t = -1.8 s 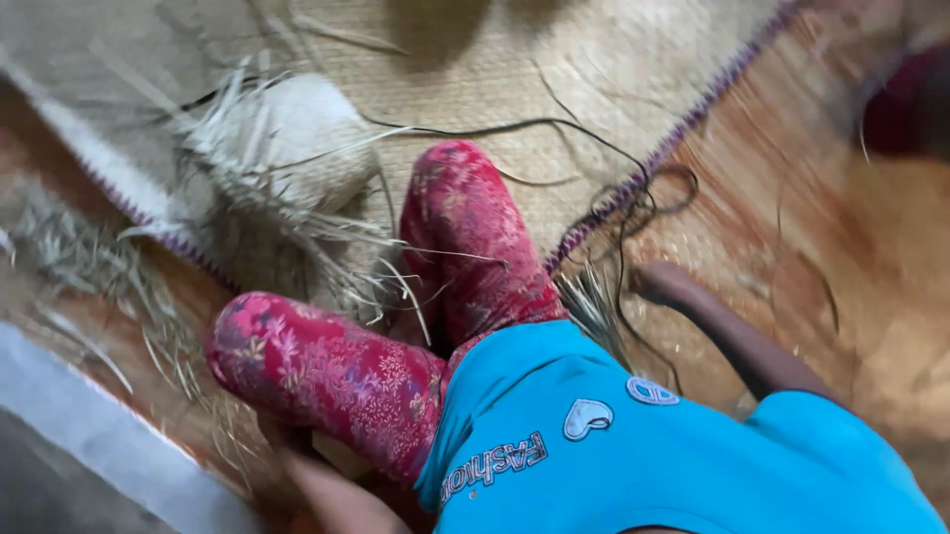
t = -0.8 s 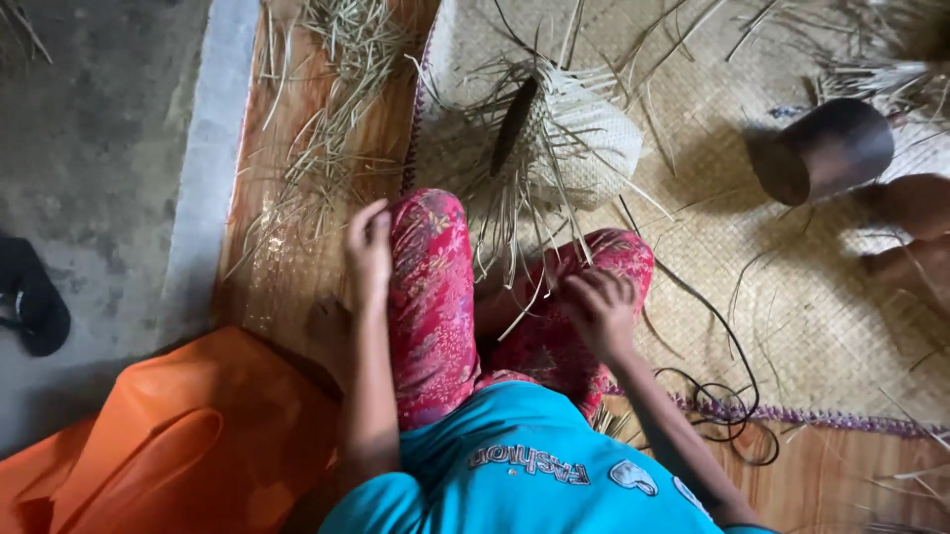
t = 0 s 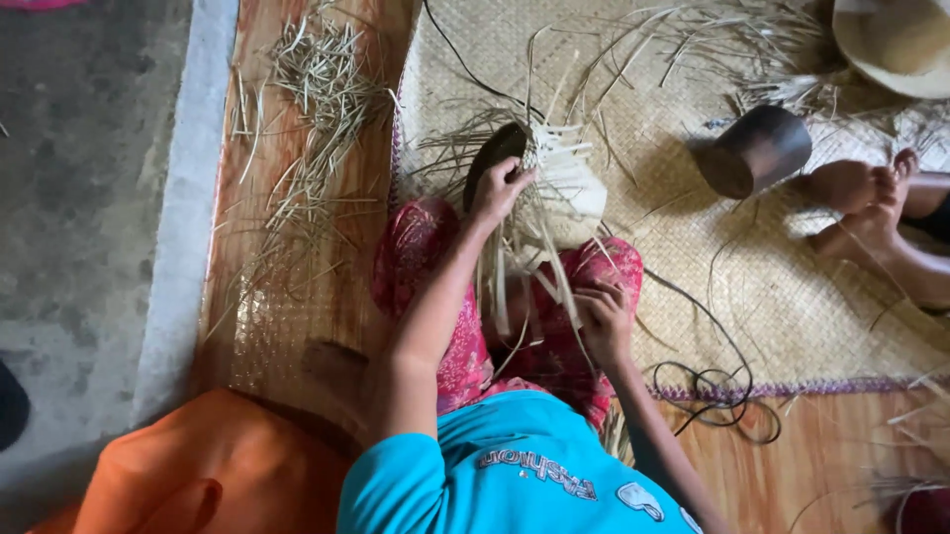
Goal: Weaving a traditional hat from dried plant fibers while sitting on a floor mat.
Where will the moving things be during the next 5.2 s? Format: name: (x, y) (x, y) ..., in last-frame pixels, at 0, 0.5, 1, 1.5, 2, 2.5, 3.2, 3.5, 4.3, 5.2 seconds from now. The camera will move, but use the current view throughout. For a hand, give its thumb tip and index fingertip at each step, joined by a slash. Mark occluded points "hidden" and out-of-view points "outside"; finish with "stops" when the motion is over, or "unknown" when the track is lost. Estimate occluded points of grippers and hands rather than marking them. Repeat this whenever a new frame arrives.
partly woven straw hat: (540, 185) (571, 176) (549, 269) (574, 248) (576, 291) (544, 287) (578, 289) (577, 294) (557, 277) (535, 276)
left hand: (533, 171)/(523, 168) (557, 180)/(554, 169) (519, 321)/(520, 304) (534, 331)/(533, 308) (508, 319)/(512, 300) (511, 336)/(516, 323) (491, 329)/(489, 324) (501, 337)/(497, 334) (528, 331)/(516, 290) (506, 333)/(525, 332)
right hand: (575, 305)/(572, 295) (611, 378)/(610, 371) (571, 402)/(554, 387) (550, 335)/(551, 338) (522, 365)/(510, 355) (533, 348)/(528, 337) (546, 377)/(525, 376) (502, 374)/(523, 368) (527, 347)/(532, 349) (523, 345)/(528, 343)

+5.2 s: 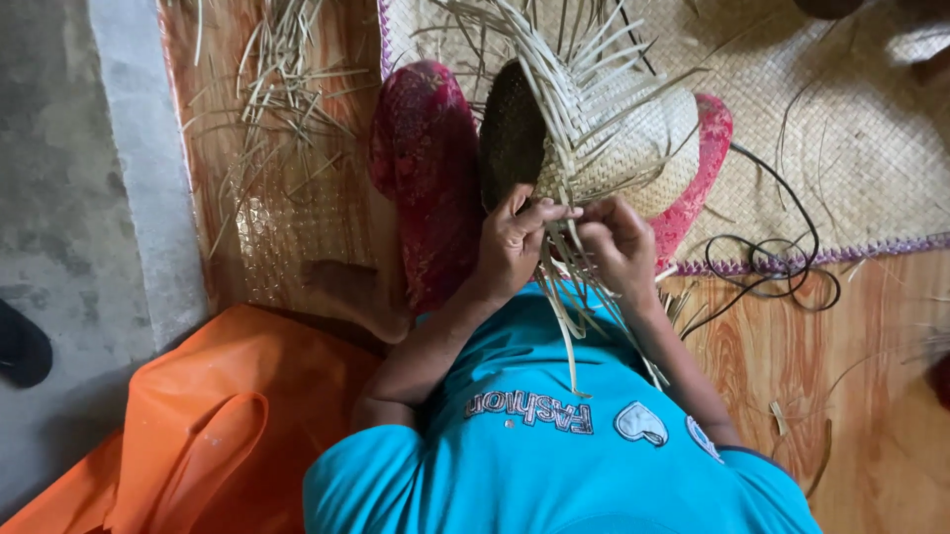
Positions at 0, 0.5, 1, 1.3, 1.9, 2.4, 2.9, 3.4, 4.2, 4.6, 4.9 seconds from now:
left hand: (546, 214)/(569, 212) (573, 202)/(566, 191) (580, 199)/(571, 184) (576, 198)/(566, 177) (575, 193)/(567, 182) (577, 184)/(582, 171) (589, 201)/(579, 178) (596, 203)/(589, 189) (601, 203)/(588, 187) (589, 199)/(575, 183) (590, 196)/(579, 186)
right hand: (567, 227)/(571, 225) (571, 234)/(577, 231) (574, 236)/(576, 248) (575, 238)/(577, 251) (583, 237)/(581, 245) (585, 223)/(588, 221) (578, 226)/(588, 241) (586, 238)/(599, 254) (591, 227)/(592, 228) (582, 232)/(584, 235) (581, 232)/(583, 238)

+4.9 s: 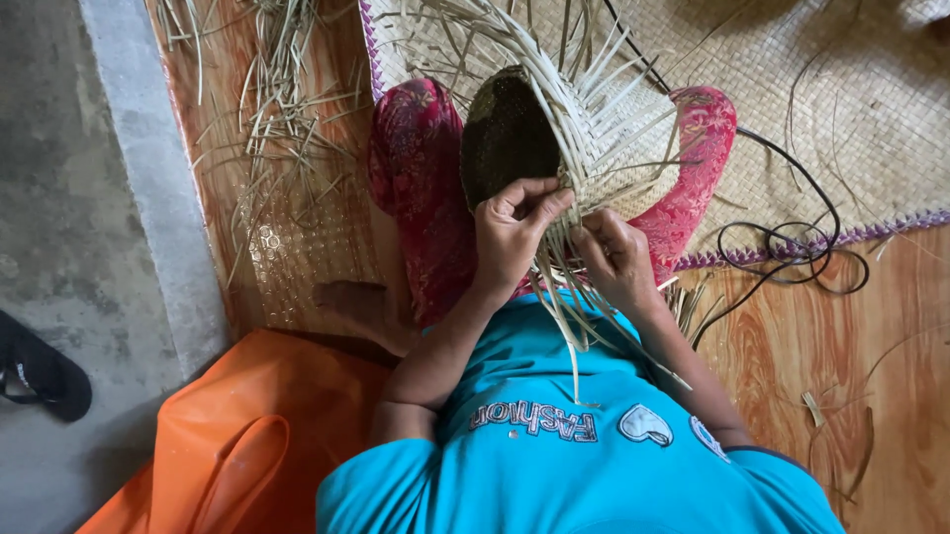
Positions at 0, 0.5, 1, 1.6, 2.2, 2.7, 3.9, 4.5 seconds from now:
partly woven straw hat: (570, 142) (574, 143) (594, 141) (585, 148) (578, 149) (591, 150) (577, 157) (572, 156)
left hand: (577, 198)/(566, 188) (574, 207)/(574, 174) (584, 208)/(566, 168) (591, 210)/(573, 177) (558, 180)/(542, 143) (553, 179)/(557, 150) (588, 216)/(577, 181) (583, 209)/(572, 184)
right hand: (574, 233)/(577, 238) (590, 223)/(582, 217) (590, 216)/(593, 210) (579, 229)/(586, 237) (728, 237)/(723, 243) (553, 287)/(524, 279) (578, 235)/(583, 242) (575, 239)/(579, 245)

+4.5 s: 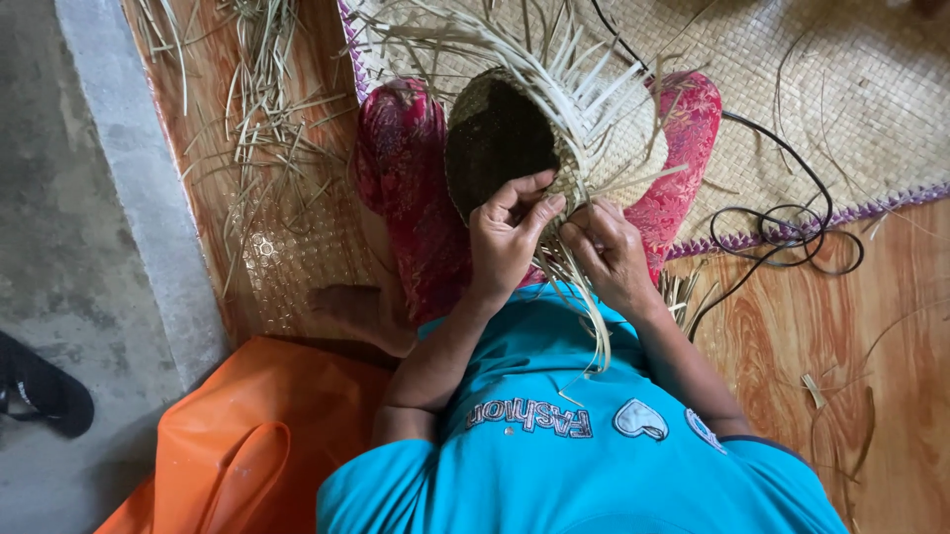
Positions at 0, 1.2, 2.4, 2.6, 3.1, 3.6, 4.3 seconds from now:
right hand: (563, 230)/(568, 235) (578, 200)/(593, 202) (583, 189)/(583, 190) (590, 190)/(583, 191) (583, 190)/(579, 193) stops

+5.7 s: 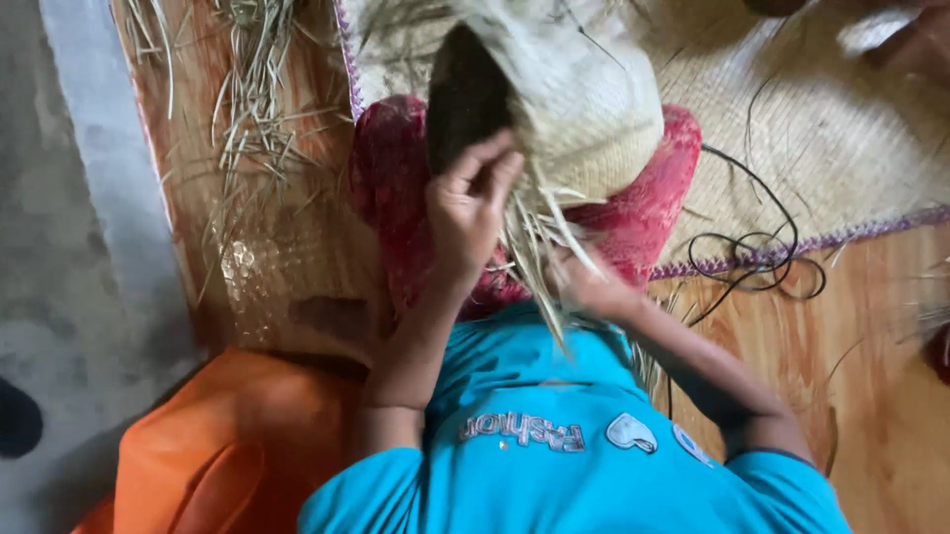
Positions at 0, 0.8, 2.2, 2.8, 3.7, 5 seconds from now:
partly woven straw hat: (543, 111) (581, 151) (562, 153) (565, 162) stops
left hand: (514, 153)/(503, 128) (582, 188)/(580, 149) (559, 194)/(557, 166) (571, 202)/(560, 177) (571, 205)/(561, 187) (571, 207)/(561, 185)
right hand: (555, 266)/(544, 241) (544, 276)/(531, 284) (569, 232)/(573, 224) (577, 226)/(579, 221) (598, 193)/(606, 190) (588, 205)/(605, 201)

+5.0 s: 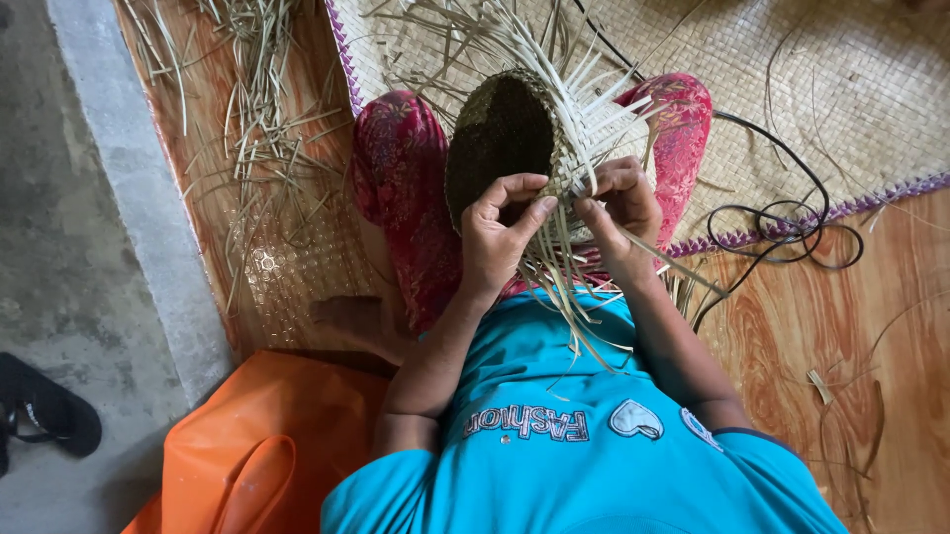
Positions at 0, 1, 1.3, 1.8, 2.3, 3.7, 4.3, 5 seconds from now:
partly woven straw hat: (546, 154) (541, 156) (541, 151) (553, 130) (553, 138) stops
left hand: (557, 201)/(545, 179) (543, 182)/(546, 184) (527, 177)/(536, 158) (549, 195)/(539, 154) (550, 194)/(543, 167) (562, 195)/(542, 158) (541, 182)/(550, 156) (560, 189)/(547, 158)
right hand: (575, 197)/(593, 191) (581, 185)/(596, 178) (622, 193)/(658, 197) (557, 214)/(564, 208) (556, 214)/(562, 214) (553, 215)/(562, 216) (580, 208)/(573, 202) (562, 197)/(563, 214)

